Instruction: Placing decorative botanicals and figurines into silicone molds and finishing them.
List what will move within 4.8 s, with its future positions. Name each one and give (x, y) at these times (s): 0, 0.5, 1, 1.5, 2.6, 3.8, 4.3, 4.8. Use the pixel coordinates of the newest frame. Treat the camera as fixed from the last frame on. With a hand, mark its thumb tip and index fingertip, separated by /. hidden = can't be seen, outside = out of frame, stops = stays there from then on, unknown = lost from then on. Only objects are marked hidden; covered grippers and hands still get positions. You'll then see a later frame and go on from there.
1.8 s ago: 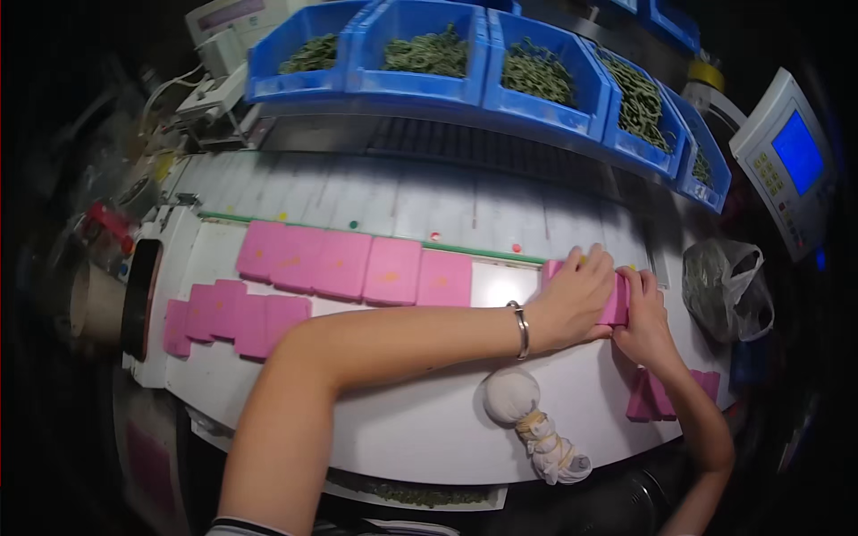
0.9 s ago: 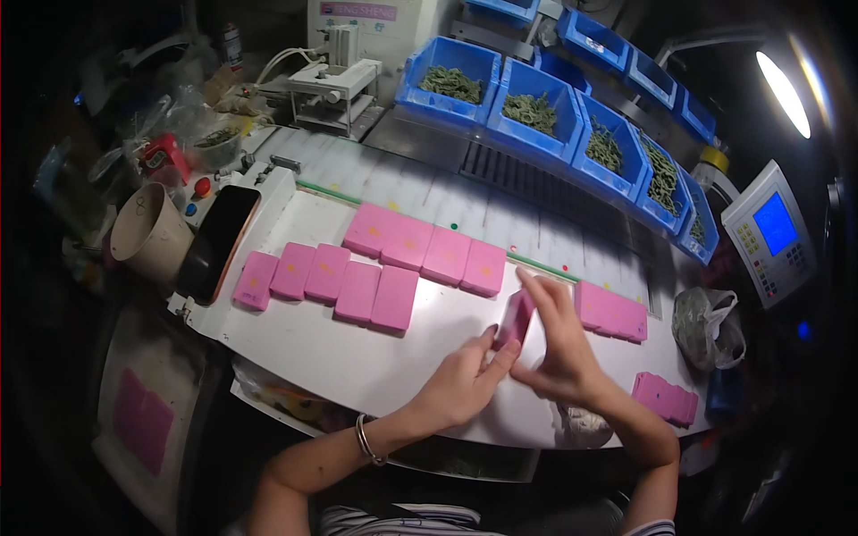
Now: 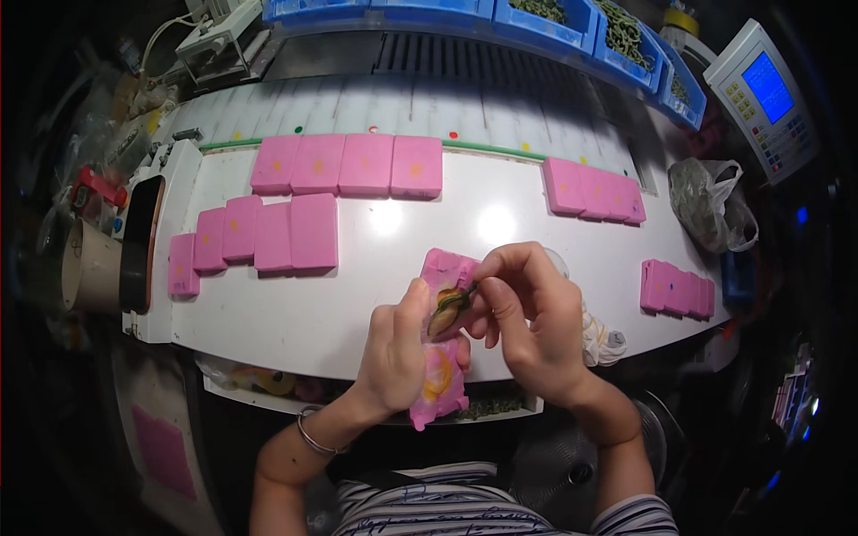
pink silicone mold: (444, 335) (386, 360) (432, 399) (423, 411) (426, 412) (449, 310) (400, 279) (383, 270)
green wax ring casting: (454, 306) (476, 315) (459, 361) (470, 367) (489, 366) hidden hidden hidden
left hand: (412, 279)/(473, 312) (353, 259)/(422, 289) (456, 358)/(465, 339) (448, 360)/(461, 341) (460, 364)/(441, 350) (405, 224)/(476, 256) (406, 245)/(439, 254) (387, 237)/(430, 255)
right hand: (483, 290)/(481, 275) (509, 331)/(527, 313) (498, 360)/(504, 373) (500, 385)/(509, 382) (501, 365)/(511, 352) (531, 298)/(517, 278) (768, 168)/(767, 147) (760, 158)/(759, 139)

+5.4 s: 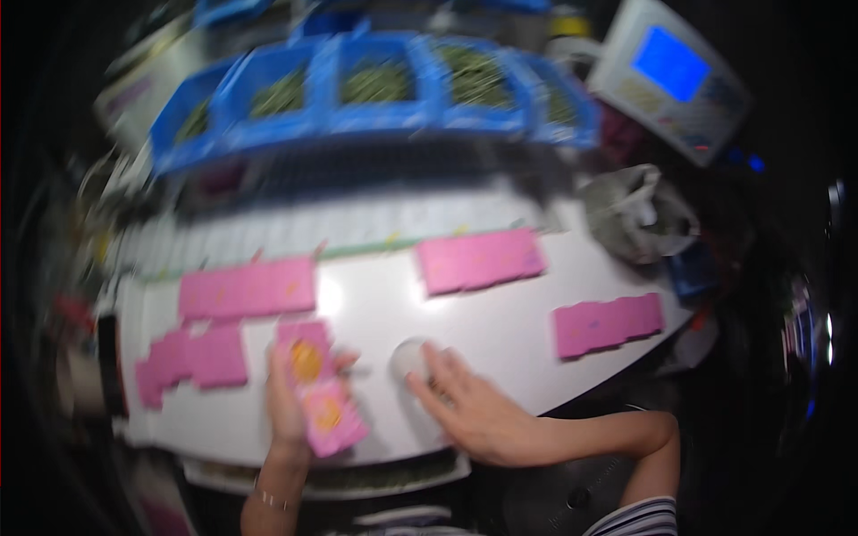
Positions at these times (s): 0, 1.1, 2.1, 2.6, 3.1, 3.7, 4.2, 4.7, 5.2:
pink silicone mold: (318, 386) (244, 424) (171, 391) (118, 242) (118, 236) (110, 257) hidden hidden hidden
pink silicone mold: (294, 285) (294, 285) (294, 285) (292, 289) (280, 296) (284, 376) (283, 413) (260, 434) (290, 452)
white cloth powder pouch: (422, 371) (347, 389) (402, 385) stops
green wax ring casting: hidden hidden hidden hidden hidden (299, 357) (315, 383) (334, 402) (356, 442)
left hand: (269, 343)/(324, 343) (275, 354)/(334, 367) (285, 400)/(307, 359) (139, 248)/(141, 245) (159, 232)/(147, 228) (261, 340)/(330, 348) (253, 360)/(323, 386) (234, 382)/(295, 383) (333, 437)/(329, 419)
right hand: (446, 414)/(419, 368) (367, 421)/(317, 395) (316, 405)/(308, 378) (326, 319)/(294, 261) (309, 328)/(287, 233) (313, 449)/(292, 414) (309, 374)/(305, 358) (343, 412)/(334, 396) (381, 448)/(396, 457)

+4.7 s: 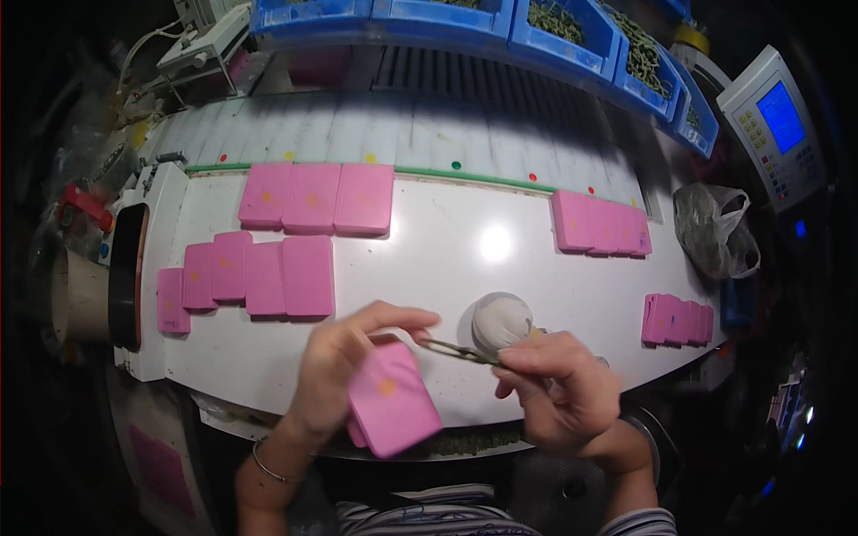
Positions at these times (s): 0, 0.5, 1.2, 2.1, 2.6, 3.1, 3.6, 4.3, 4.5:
pink silicone mold: (393, 398) (413, 418) (342, 415) (273, 487) (304, 506) (321, 497) (327, 492) (322, 480) (332, 481)
green wax ring casting: (463, 352) (470, 401) (374, 342) (387, 422) (397, 470) (405, 464) (411, 460) (393, 457) (398, 455)
left hand: (364, 319)/(426, 323) (456, 396)/(471, 375) (357, 375)/(358, 351) (301, 453)/(296, 431) (376, 480)/(375, 450) (385, 471)/(389, 444) (398, 470)/(399, 443) (388, 466)/(397, 434) (398, 464)/(401, 433)
right hand: (495, 368)/(509, 349) (499, 411)/(508, 421) (448, 410)/(430, 404) (378, 466)/(364, 457) (393, 475)/(405, 469) (405, 463)/(414, 460) (419, 457)/(425, 457) (418, 453)/(420, 446) (425, 442)/(428, 436)

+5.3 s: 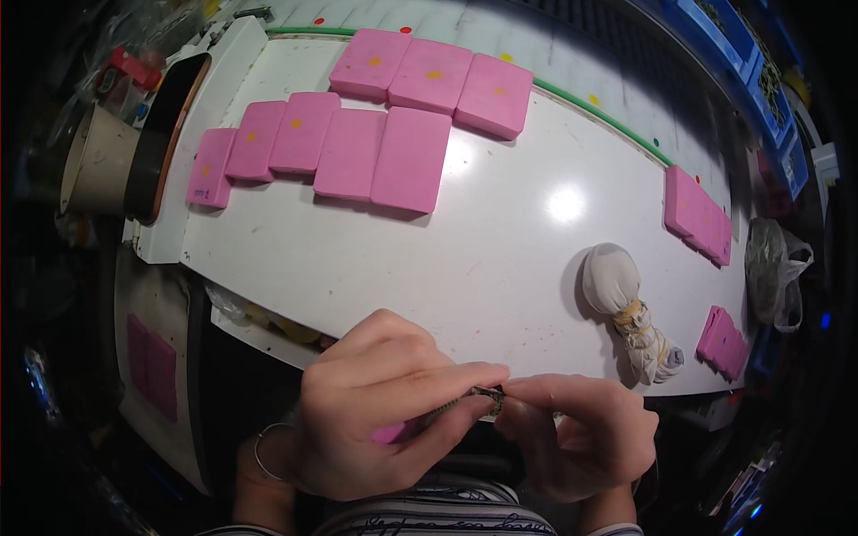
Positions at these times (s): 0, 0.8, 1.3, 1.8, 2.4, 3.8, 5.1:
pink silicone mold: (397, 431) (430, 393) (432, 437) (356, 393) (293, 358) (541, 277) (578, 300)
white cloth powder pouch: (627, 310) (627, 310) (627, 310) (627, 310) (627, 310) (647, 284) (637, 283)
green wax ring casting: (476, 397) (449, 383) (492, 390) (404, 323) (315, 299) hidden hidden
thin metal needle: (493, 390) (486, 407) (502, 409) (480, 362) hidden hidden hidden
left hand: (470, 408)/(498, 373) (485, 382)/(483, 325) (482, 410)/(490, 380) (374, 343)/(376, 325) (306, 305)/(306, 300) (513, 175)/(570, 235) (579, 315)/(585, 214)
right hand: (506, 393)/(533, 384) (508, 394)/(514, 379) (521, 401)/(515, 387) (482, 376)/(482, 364) (378, 370)/(371, 341) (625, 336)/(652, 275) (583, 318)/(598, 274)

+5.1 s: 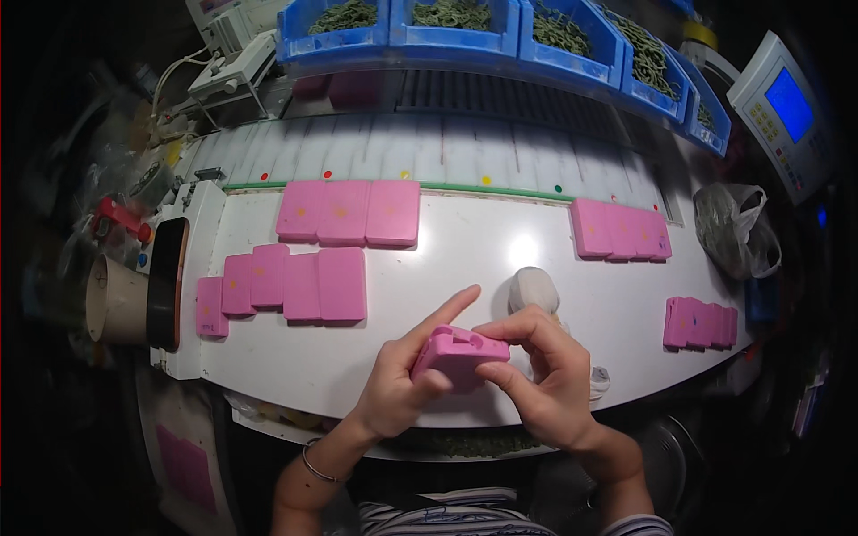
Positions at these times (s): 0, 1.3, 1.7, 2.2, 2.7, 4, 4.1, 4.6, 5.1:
pink silicone mold: (460, 356) (232, 127) (231, 136) hidden hidden hidden hidden hidden hidden
pink silicone mold: (393, 213) (393, 213) (393, 213) (403, 209) (388, 228) (442, 385) (438, 385) (428, 385) (426, 422)
pink silicone mold: (357, 90) (357, 90) (347, 117) (332, 165) (162, 414) (189, 412) stops
green wax ring casting: hidden hidden hidden hidden hidden (441, 352) (445, 351) (442, 360) (442, 392)
left hand: (429, 370)/(463, 290) (276, 138)/(254, 130) (383, 76)/(368, 76) (348, 193)/(306, 179) (184, 405)/(153, 414) (390, 321)/(472, 340) (396, 323)/(477, 349) (406, 330)/(461, 365) (461, 412)/(460, 385)
right hand: (480, 366)/(481, 332) (400, 135)/(400, 117) (376, 102)/(375, 77) (440, 231)/(415, 162) (435, 238)/(399, 164) (473, 365)/(468, 334) (476, 342)/(471, 319) (481, 363)/(468, 333) (478, 419)/(465, 391)

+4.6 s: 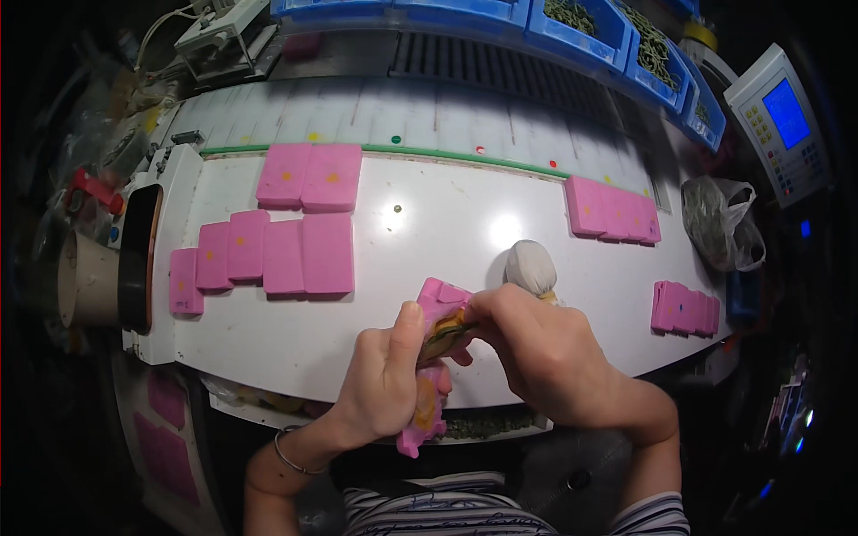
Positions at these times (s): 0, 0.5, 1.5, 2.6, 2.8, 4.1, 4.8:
pink silicone mold: (433, 362) (433, 406) (403, 406) (423, 355) (431, 340) (455, 336) (441, 306)
white cloth powder pouch: (536, 279) (536, 279) (536, 279) (536, 279) (536, 279) (494, 313) (516, 308)
green wax ring casting: (448, 335) (444, 370) (475, 380) outside (645, 1) hidden hidden
left hand: (409, 301)/(462, 340) (465, 391)/(466, 361) (441, 382)/(446, 350) (365, 292)/(418, 277) (372, 270)/(428, 266) (395, 258)/(462, 282) (372, 277)/(440, 279)
right hand: (488, 338)/(477, 305) (480, 398)/(470, 368) (503, 375)/(489, 371) outside/(626, 3) (658, 10)/(655, 16) (510, 348)/(487, 319) (517, 360)/(509, 287)

